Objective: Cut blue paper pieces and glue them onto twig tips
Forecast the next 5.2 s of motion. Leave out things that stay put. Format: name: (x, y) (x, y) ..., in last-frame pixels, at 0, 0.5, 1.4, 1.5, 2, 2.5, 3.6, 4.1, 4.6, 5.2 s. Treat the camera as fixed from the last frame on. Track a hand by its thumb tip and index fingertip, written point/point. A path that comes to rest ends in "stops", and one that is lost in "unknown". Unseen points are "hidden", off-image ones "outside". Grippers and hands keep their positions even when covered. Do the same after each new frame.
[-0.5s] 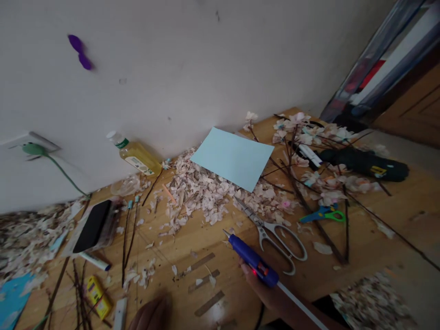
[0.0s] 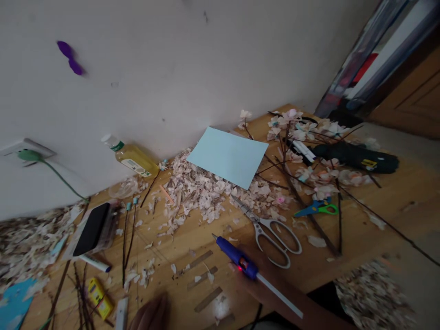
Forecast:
blue hot glue gun: (225, 259) (198, 265) (140, 203) (137, 200) (147, 188) stops
light blue paper sheet: (228, 156) (228, 156) (228, 156) (228, 156) (228, 156) (228, 156) (227, 148) (240, 231) (231, 271) (207, 270)
large white-handled scissors: (263, 228) (263, 228) (263, 228) (263, 228) (260, 227) (259, 226) hidden hidden (311, 292) (264, 209)

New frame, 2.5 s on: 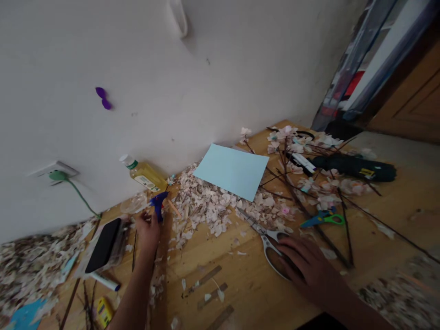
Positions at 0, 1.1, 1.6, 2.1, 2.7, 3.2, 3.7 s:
light blue paper sheet: (232, 171) (231, 162) (248, 241) (242, 285) (218, 286) (229, 286) (243, 286)
large white-handled scissors: (267, 237) hidden hidden (324, 306) (270, 223) (265, 237) (265, 237)

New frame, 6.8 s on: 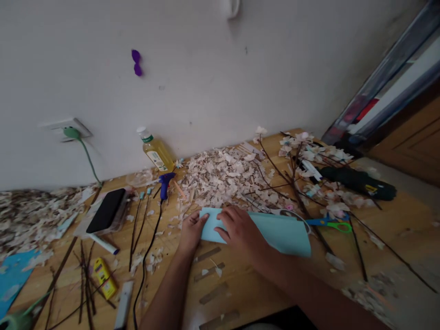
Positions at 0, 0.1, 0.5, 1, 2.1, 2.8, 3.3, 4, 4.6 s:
light blue paper sheet: (265, 231) (257, 221) (253, 222) (256, 218) (256, 216) (255, 215) (255, 215) (242, 225) (234, 210)
left hand: (211, 215)/(210, 217) (208, 213)/(207, 213) (208, 212)/(207, 207) (207, 211)/(208, 206) (206, 211)/(209, 210) (206, 210)/(210, 211) (206, 210)/(210, 210) (199, 210)/(202, 211) (189, 214)/(195, 215)
right hand: (219, 226)/(217, 218) (215, 222)/(215, 213) (214, 212)/(216, 213) (217, 209)/(217, 211) (216, 212)/(215, 211) (215, 211)/(214, 210) (215, 211)/(214, 210) (237, 209)/(234, 208) (249, 211)/(242, 213)

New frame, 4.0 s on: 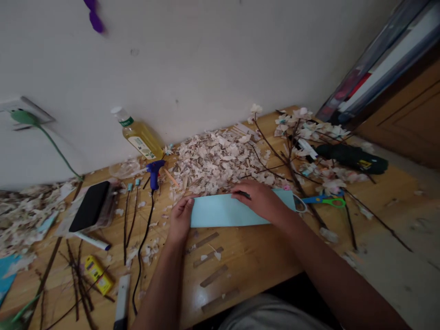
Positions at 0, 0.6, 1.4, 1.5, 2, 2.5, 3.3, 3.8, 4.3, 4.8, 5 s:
light blue paper sheet: (239, 210) (231, 196) (233, 214) (231, 215) (253, 214) (230, 211) (229, 204) (230, 204) (231, 204) (230, 205) (231, 213)
left hand: (193, 198)/(197, 199) (182, 204)/(189, 204) (179, 198)/(183, 196) (184, 198)/(186, 194) (195, 199)/(193, 195) (188, 197)/(186, 195) (183, 197)/(178, 196) (182, 196)/(177, 195) unknown
right hand: (234, 194)/(231, 194) (247, 196)/(239, 198) (245, 199)/(227, 198) (243, 201)/(228, 198) (205, 201)/(196, 200) (232, 198)/(228, 199) (275, 185)/(272, 180) (276, 184)/(275, 184) (275, 180)/(274, 182) (282, 182)/(282, 186) (295, 195)/(293, 197)

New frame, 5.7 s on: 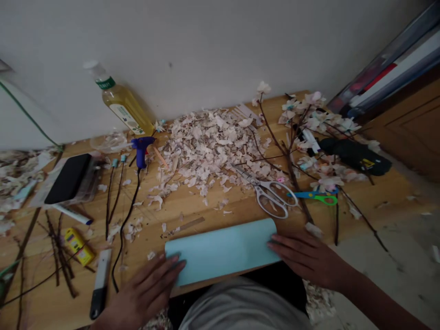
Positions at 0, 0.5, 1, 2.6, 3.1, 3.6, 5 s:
light blue paper sheet: (223, 251) (221, 251) (223, 244) (243, 227) (178, 262) (205, 249) (231, 264)
left hand: (167, 288)/(179, 278) (168, 292)/(178, 284) (226, 315)/(219, 272) unknown
right hand: (289, 258)/(276, 256) (284, 256)/(270, 253) (281, 265)/(270, 257) (177, 271)/(158, 265) (190, 268)/(175, 261) (235, 270)/(213, 241) (281, 260)/(260, 254)

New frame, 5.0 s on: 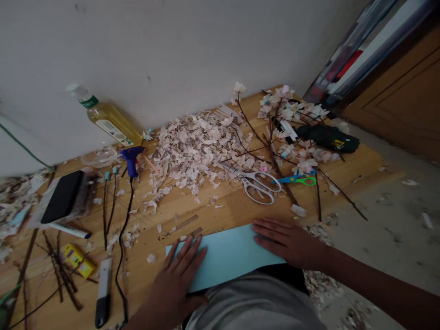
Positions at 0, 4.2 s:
light blue paper sheet: (227, 255) (208, 236)
left hand: (205, 291)/(208, 251) (226, 274)/(239, 263)
right hand: (272, 244)/(253, 242) (274, 191)/(270, 182)

